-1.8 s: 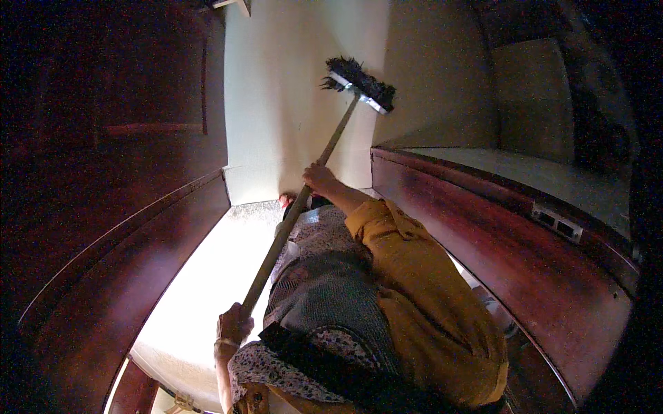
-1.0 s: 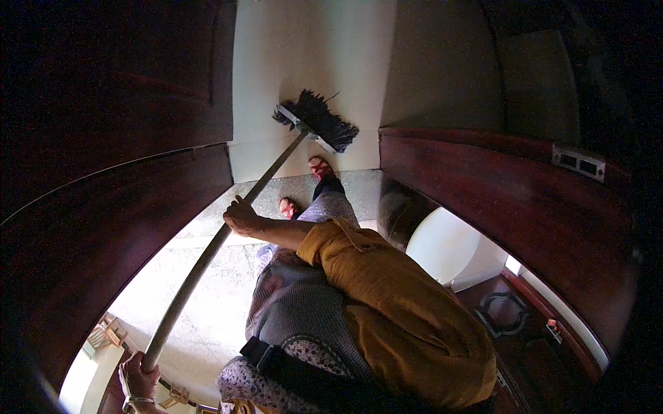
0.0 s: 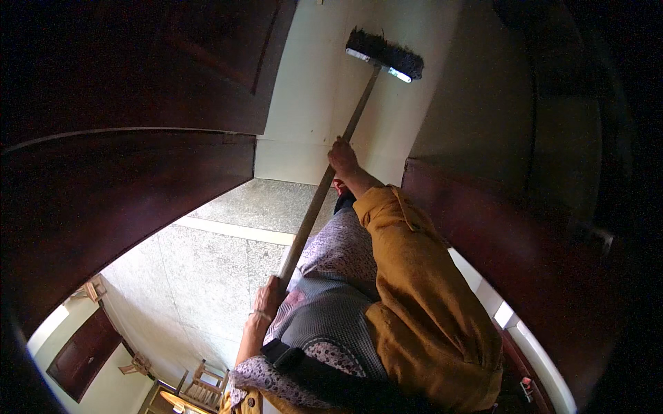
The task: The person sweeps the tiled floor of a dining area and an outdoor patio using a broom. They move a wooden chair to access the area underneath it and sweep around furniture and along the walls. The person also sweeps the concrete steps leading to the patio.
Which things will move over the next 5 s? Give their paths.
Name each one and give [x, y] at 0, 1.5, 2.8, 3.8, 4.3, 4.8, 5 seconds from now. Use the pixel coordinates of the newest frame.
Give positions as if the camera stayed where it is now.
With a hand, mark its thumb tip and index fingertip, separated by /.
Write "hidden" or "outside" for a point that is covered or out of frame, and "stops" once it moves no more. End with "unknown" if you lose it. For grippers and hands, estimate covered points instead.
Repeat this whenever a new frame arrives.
long wooden-handled mop: [352, 124] [300, 213] [272, 314] [313, 312] [281, 375] [252, 388] [240, 392]
left hand: [287, 290]/[277, 283] [290, 326]/[283, 322] outside [298, 389]/[295, 389] outside outside outside
right hand: [334, 159]/[336, 159] [303, 186]/[306, 186] [279, 381]/[274, 380] [331, 270]/[329, 270] [295, 337]/[296, 337] [265, 353]/[266, 352] [252, 359]/[253, 359]

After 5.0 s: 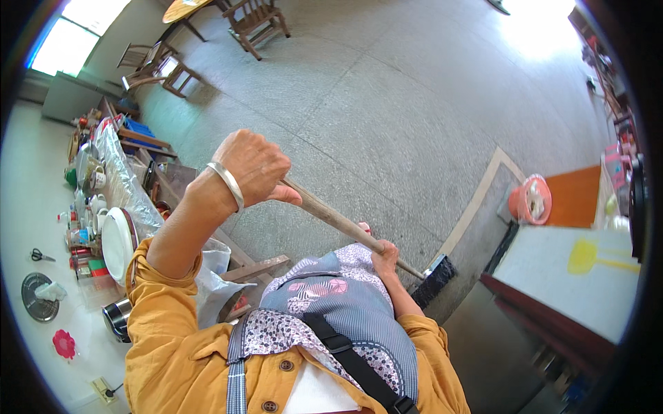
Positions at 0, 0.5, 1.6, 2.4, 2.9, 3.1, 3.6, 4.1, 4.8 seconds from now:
long wooden-handled mop: [368, 240] [250, 142] [206, 130] [212, 108] [190, 82] [196, 95] [190, 88] [187, 73] [169, 61]
left hand: [292, 203]/[254, 178] [145, 125]/[125, 126] [186, 234]/[188, 240] [184, 173]/[189, 185] [181, 120]/[184, 129] [178, 151]/[181, 160] [156, 140]/[158, 148] [151, 110]/[151, 117] [133, 84]/[137, 89]
right hand: [377, 246]/[376, 247] [278, 166]/[277, 164] [213, 169]/[215, 169] [208, 136]/[210, 136] [202, 103]/[203, 102] [203, 117]/[205, 116] [191, 112]/[192, 113] [183, 89]/[185, 88] [167, 71]/[165, 70]

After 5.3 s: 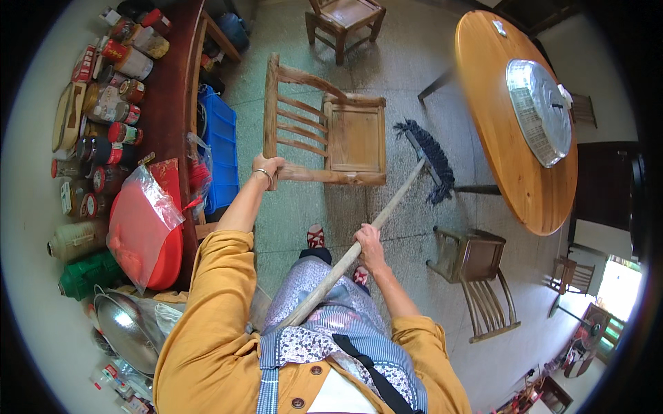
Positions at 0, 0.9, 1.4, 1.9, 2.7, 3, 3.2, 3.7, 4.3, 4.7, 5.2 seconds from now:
long wooden-handled mop: [385, 214] [383, 222] [398, 261] [374, 283] [377, 306] [388, 262] [400, 204] [393, 230] [377, 186] [350, 150] [324, 73]
light wooden slat-back chair: [331, 132] [281, 181] stops
left hand: [283, 157]/[277, 160] [249, 250]/[236, 232] [337, 400]/[326, 404] outside outside [379, 396]/[372, 398] [401, 349]/[393, 351] [398, 389]/[387, 390] [376, 377]/[359, 376] [352, 376]/[327, 369] [497, 248]/[400, 310]
right hand: [357, 246]/[357, 240] [357, 252]/[355, 247] [368, 290]/[368, 289] [358, 340]/[359, 339] [363, 361]/[366, 359] [379, 305]/[378, 302] [388, 235]/[387, 233] [389, 287]/[386, 287] [359, 234]/[357, 232] [331, 210]/[326, 207] [322, 137]/[319, 137]

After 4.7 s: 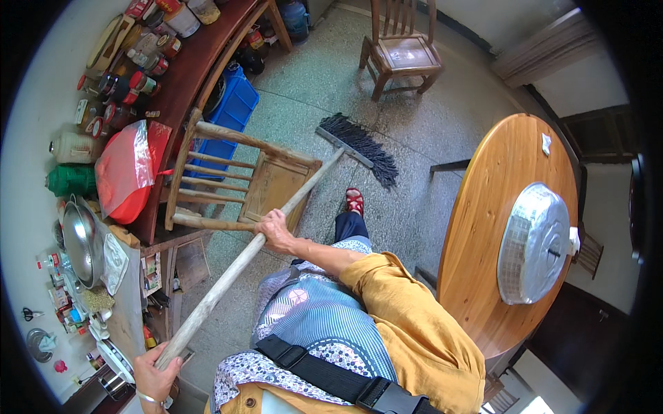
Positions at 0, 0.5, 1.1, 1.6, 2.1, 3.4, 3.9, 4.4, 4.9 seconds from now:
long wooden-handled mop: [292, 203] [312, 97] [338, 13] outside [444, 5] [478, 36] [483, 44] [476, 38] [460, 27]
brown wooden slat-back chair: [404, 50] [404, 50] [404, 50] [404, 50] [404, 50] [402, 40] [379, 43] [323, 63] [336, 64]
left hand: [179, 363]/[171, 349] [191, 366]/[163, 345] [298, 102]/[295, 85] unknown
right hand: [263, 238]/[260, 234] [272, 181]/[269, 180] [290, 83]/[294, 77] [330, 73]/[335, 74] [397, 57]/[407, 61] [488, 47]/[488, 52] [488, 50]/[489, 55] [462, 41]/[464, 47] [413, 24]/[419, 29]

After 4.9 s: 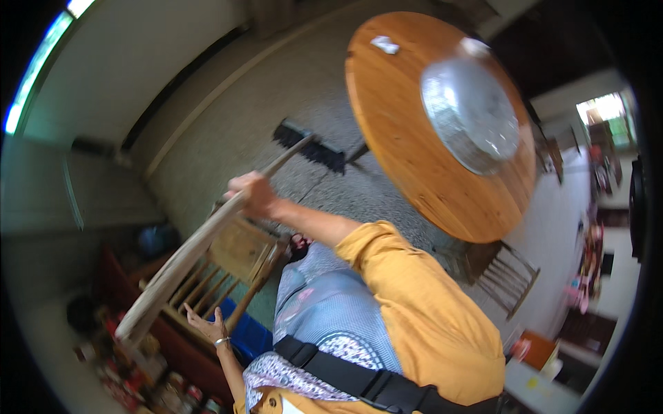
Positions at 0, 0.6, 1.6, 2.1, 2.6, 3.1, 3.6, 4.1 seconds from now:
long wooden-handled mop: [264, 176] [351, 162] [378, 133] [461, 44] [461, 44] hidden hidden hidden
light wooden slat-back chair: [326, 344] [326, 344] [326, 344] [323, 349] [342, 366] [416, 393] [466, 385] [495, 377]
dark brown wooden slat-back chair: [489, 267] [489, 267] [489, 267] [489, 267] [489, 267] [500, 268] [504, 265] [514, 269]
left hand: [218, 311]/[187, 305] [322, 75]/[307, 89] [427, 106]/[432, 75] [475, 242]/[490, 247] [496, 289]/[502, 295] [505, 303]/[500, 294] [509, 295]/[508, 296] [528, 288]/[526, 290]
right hand: [231, 200]/[238, 195] [352, 218]/[358, 204] [314, 374]/[320, 382] [283, 385]/[282, 392] [332, 373]/[327, 377] [428, 363]/[420, 367] [452, 385]/[446, 388] [487, 372]/[484, 374]

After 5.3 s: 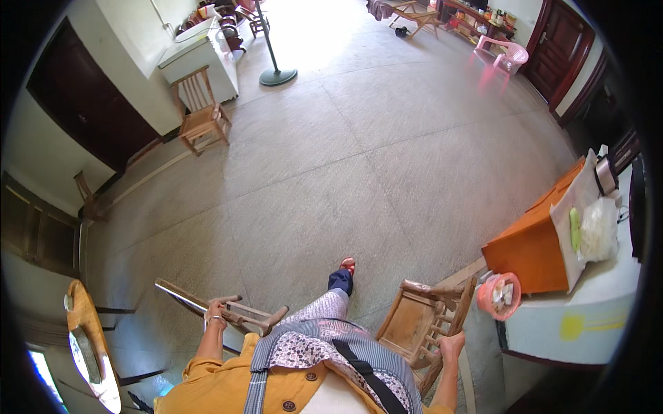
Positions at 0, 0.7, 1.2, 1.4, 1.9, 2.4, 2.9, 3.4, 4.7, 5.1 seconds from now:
light wooden slat-back chair: [427, 323] [451, 158] [431, 87] [421, 64] [402, 34] [386, 17] [366, 7] outside outside [277, 1]
dark brown wooden slat-back chair: [223, 313] [257, 227] [288, 162] [288, 136] [297, 103] [316, 79] [318, 55] [313, 45] [279, 33] [265, 31]
left hand: [220, 305]/[219, 308] [273, 176]/[273, 177] [305, 98]/[306, 99] [313, 79]/[314, 79] [324, 58]/[325, 59] [333, 40]/[335, 40] [329, 23]/[330, 24] [320, 19]/[321, 19] [265, 13]/[266, 13] [246, 13]/[246, 14]
right hand: [440, 340]/[451, 328] [461, 159]/[463, 159] [443, 82]/[447, 82] [432, 59]/[435, 59] [409, 26]/[409, 26] [392, 9]/[392, 9] outside outside outside outside

